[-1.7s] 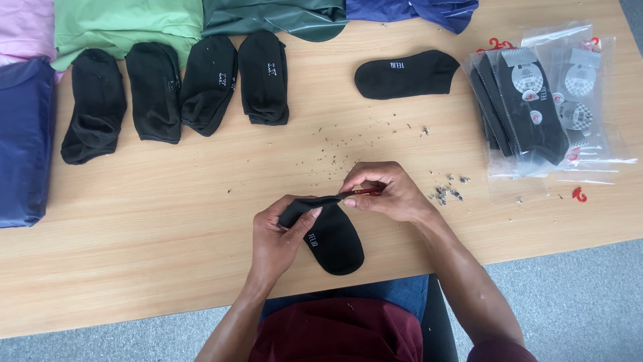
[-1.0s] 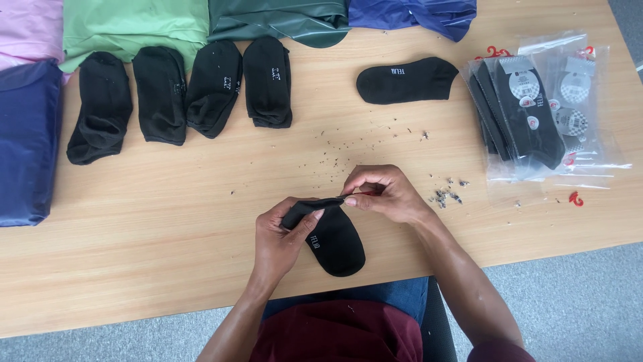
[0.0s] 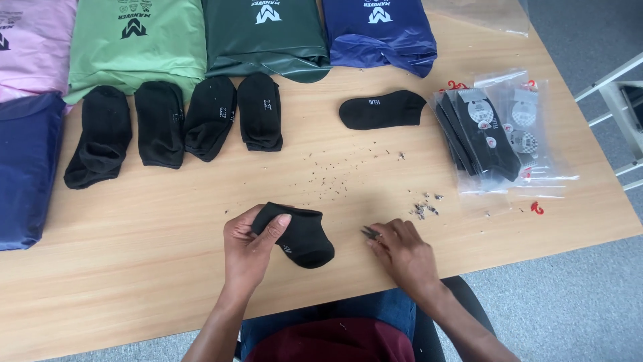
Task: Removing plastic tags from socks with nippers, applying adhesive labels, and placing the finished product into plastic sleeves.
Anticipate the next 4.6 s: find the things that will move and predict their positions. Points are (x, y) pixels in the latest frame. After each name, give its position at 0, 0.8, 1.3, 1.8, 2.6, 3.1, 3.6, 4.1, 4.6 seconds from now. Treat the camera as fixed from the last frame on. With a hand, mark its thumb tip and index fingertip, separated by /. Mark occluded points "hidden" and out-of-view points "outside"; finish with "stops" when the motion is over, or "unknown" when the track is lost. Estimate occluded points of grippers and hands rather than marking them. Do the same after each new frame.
black ankle sock: (297, 234) (326, 205) (380, 99) (383, 105) (380, 109) (385, 95) (421, 113) (296, 140) (264, 131)
black ankle sock: (382, 111) (382, 111) (382, 111) (382, 111) (388, 112) (401, 96) (603, 140) (334, 158) (277, 131)
left hand: (287, 215)/(286, 226) (345, 186)/(342, 171) (352, 108)/(347, 102) (352, 92)/(346, 82) (356, 111)/(348, 107) (370, 76)/(372, 63) (449, 44)/outside (300, 107)/(293, 92) (250, 99)/(218, 138)
right hand: (370, 240)/(373, 228) (338, 214)/(338, 162) (422, 73)/(436, 49) (414, 96)/(425, 78) (394, 120)/(396, 115) (407, 100)/(406, 90) (436, 63)/(442, 76) (540, 102)/(536, 104) (518, 155)/(519, 144)

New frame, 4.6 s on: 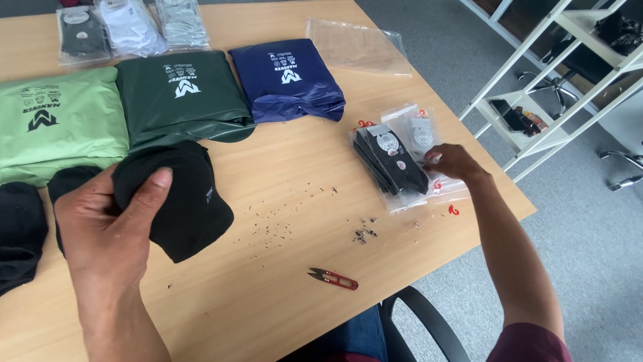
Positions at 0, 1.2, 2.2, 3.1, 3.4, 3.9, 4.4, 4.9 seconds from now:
black ankle sock: (185, 199) (289, 219) (258, 214) (260, 223) (224, 209) (218, 214) (201, 214) (217, 220)
black ankle sock: (185, 203) (269, 255) (271, 229) (272, 251) (234, 237) (226, 251) (202, 255) (219, 273)
white checkered label card: (430, 159) (303, 180) (281, 186) (289, 202) (249, 181) (244, 181) (227, 180) (246, 191)
small round sticker: hidden (298, 163) hidden hidden (335, 228) (352, 226) (402, 142) (386, 142)
left hand: (166, 173)/(138, 215) (277, 173)/(280, 191) (263, 169)/(251, 189) (274, 186)/(258, 199) (227, 166)/(214, 179) (214, 170)/(208, 166) (193, 171)/(186, 164) (221, 170)/(207, 180)
right hand: (427, 168)/(426, 159) (310, 200)/(299, 190) (279, 170)/(288, 154) (300, 192)/(298, 185) (334, 222)/(332, 221) (354, 219)/(353, 221) (403, 143)/(403, 139) (384, 138)/(387, 127)

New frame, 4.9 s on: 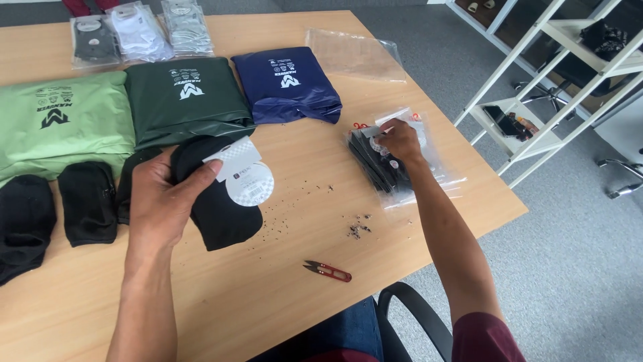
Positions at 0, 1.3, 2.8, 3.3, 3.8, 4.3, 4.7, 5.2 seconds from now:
black ankle sock: (217, 201) (230, 198) (198, 193) (195, 185) (201, 185) (204, 193) (210, 198) (215, 190)
black ankle sock: (217, 204) (230, 201) (199, 196) (196, 188) (202, 188) (205, 196) (212, 201) (216, 192)
white checkered label card: (244, 174) (260, 171) (214, 170) (223, 165) (253, 132) (234, 167) (221, 177) (233, 177)
left hand: (221, 154)/(208, 163) (242, 167)/(233, 165) (202, 152)/(197, 147) (203, 152)/(196, 144) (208, 156)/(202, 150) (220, 167)/(219, 159) (222, 171)/(220, 161) (220, 178)/(210, 139)
right hand: (378, 138)/(381, 127) (261, 199)/(243, 142) (235, 173)/(217, 144) (246, 144)/(230, 130) (267, 113)/(258, 103) (242, 139)/(232, 138) (235, 164)/(227, 157) (230, 167)/(221, 142)

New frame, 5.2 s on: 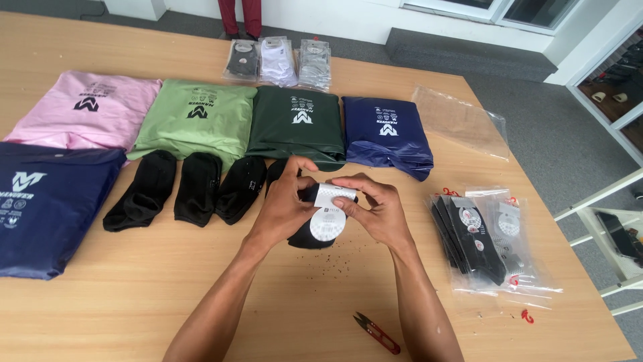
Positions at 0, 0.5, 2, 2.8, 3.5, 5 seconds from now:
black ankle sock: (311, 219) (325, 218) (307, 201) (302, 203) (299, 203) (295, 222)
black ankle sock: (311, 221) (325, 220) (307, 203) (301, 205) (299, 205) (295, 224)
white checkered label card: (331, 212) (341, 210) (300, 172) (295, 173) (291, 173) (288, 189)
clear plastic sleeve: hidden hidden (513, 256) (541, 242) (523, 266) (389, 247)
left hand: (318, 209)/(322, 172) (328, 199)/(320, 169) (289, 156)/(295, 165) (287, 159)/(289, 160) (285, 159)/(289, 161) (277, 172)/(282, 179)
right hand: (332, 203)/(333, 180) (343, 208)/(342, 185) (497, 237)/(518, 234) (560, 233)/(551, 232) (530, 251)/(537, 255) (404, 258)/(408, 210)

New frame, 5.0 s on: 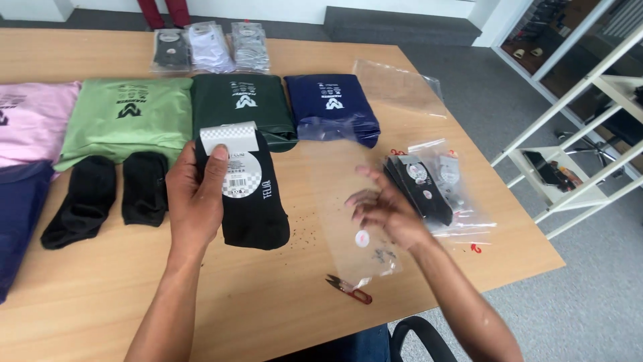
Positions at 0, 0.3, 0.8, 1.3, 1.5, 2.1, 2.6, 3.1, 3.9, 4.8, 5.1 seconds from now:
black ankle sock: (248, 193) (197, 212) (126, 251) (173, 243) (190, 239) (186, 255) (199, 279) (199, 279) (198, 277) (345, 307) (337, 318)
black ankle sock: (248, 195) (197, 214) (144, 256) (175, 244) (190, 241) (187, 257) (200, 281) (200, 281) (199, 279) (344, 310) (336, 321)
white checkered label card: (235, 162) (171, 176) (66, 213) (132, 210) (162, 212) (171, 224) (187, 249) (190, 246) (186, 246) (336, 268) (327, 286)
clear plastic sleeve: (347, 206) (291, 272) (234, 292) (227, 319) (227, 319) (222, 324) (225, 322) (225, 322) (225, 322) (238, 292) (243, 289)
small round sticker: (362, 238) (293, 294) (240, 325) (239, 329) (241, 329) (238, 343) (224, 311) (204, 287) (207, 288) hidden hidden
left hand: (219, 146)/(227, 153) (145, 163)/(159, 169) (49, 215)/(69, 196) (105, 209)/(118, 193) (139, 208)/(149, 203) (150, 218)/(157, 223) (172, 242)/(175, 255) (178, 241)/(176, 250) (169, 239)/(174, 248) (212, 233)/(210, 205) (197, 236)/(191, 240)
right hand: (361, 213)/(359, 169) (300, 268)/(307, 222) (250, 291)/(261, 244) (231, 334)/(232, 323) (232, 337)/(234, 326) (235, 343)/(241, 343) (217, 309)/(218, 313) (199, 286)/(199, 275) (215, 258)/(218, 234) (341, 275)/(330, 254) (331, 291)/(318, 279)

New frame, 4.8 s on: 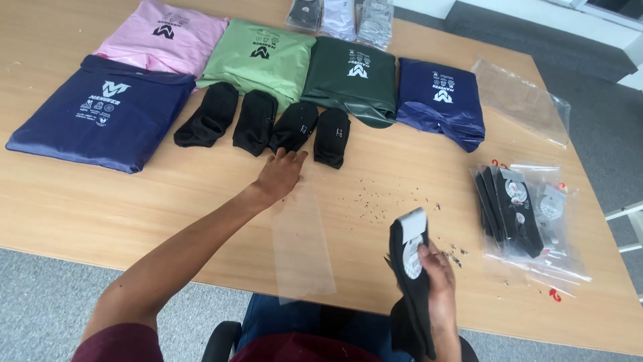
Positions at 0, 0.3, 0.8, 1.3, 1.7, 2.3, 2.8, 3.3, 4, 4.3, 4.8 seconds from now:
black ankle sock: (410, 282) (397, 289) (351, 304) (351, 314) (376, 323) (368, 319) (363, 330) (350, 338) (342, 323) (335, 314) (331, 303)
black ankle sock: (408, 284) (395, 291) (349, 307) (350, 316) (375, 325) (366, 321) (363, 332) (350, 340) (342, 326) (335, 316) (331, 305)
white checkered label card: (413, 243) (396, 257) (346, 274) (347, 288) (372, 310) (367, 305) (363, 304) (343, 304) (334, 278) (332, 272) (327, 272)
clear plastic sleeve: (301, 236) (310, 234) (267, 163) (290, 194) (316, 216) (291, 241) (276, 252) (268, 259) (310, 234) (328, 239) (315, 254)
small round sticker: hidden hidden hidden hidden hidden hidden outside (367, 356) (352, 340) (345, 330) (342, 322)
left hand: (296, 178)/(303, 153) (288, 174)/(282, 176) (249, 142)/(246, 108) (280, 270)/(309, 260) (323, 268)/(331, 254) (330, 291)/(332, 293) (330, 283)/(335, 286) (333, 295)/(340, 284) (348, 308)/(359, 290) (343, 315)/(355, 298) (288, 263)/(305, 259)
right hand: (419, 250)/(408, 230) (401, 262)/(386, 249) (355, 274)/(343, 261) (355, 286)/(345, 277) (383, 308)/(385, 296) (371, 303)/(350, 302) (373, 303)/(368, 292) (352, 298)/(360, 313) (350, 291)/(342, 295) (344, 296)/(352, 286) (338, 284)/(338, 277)

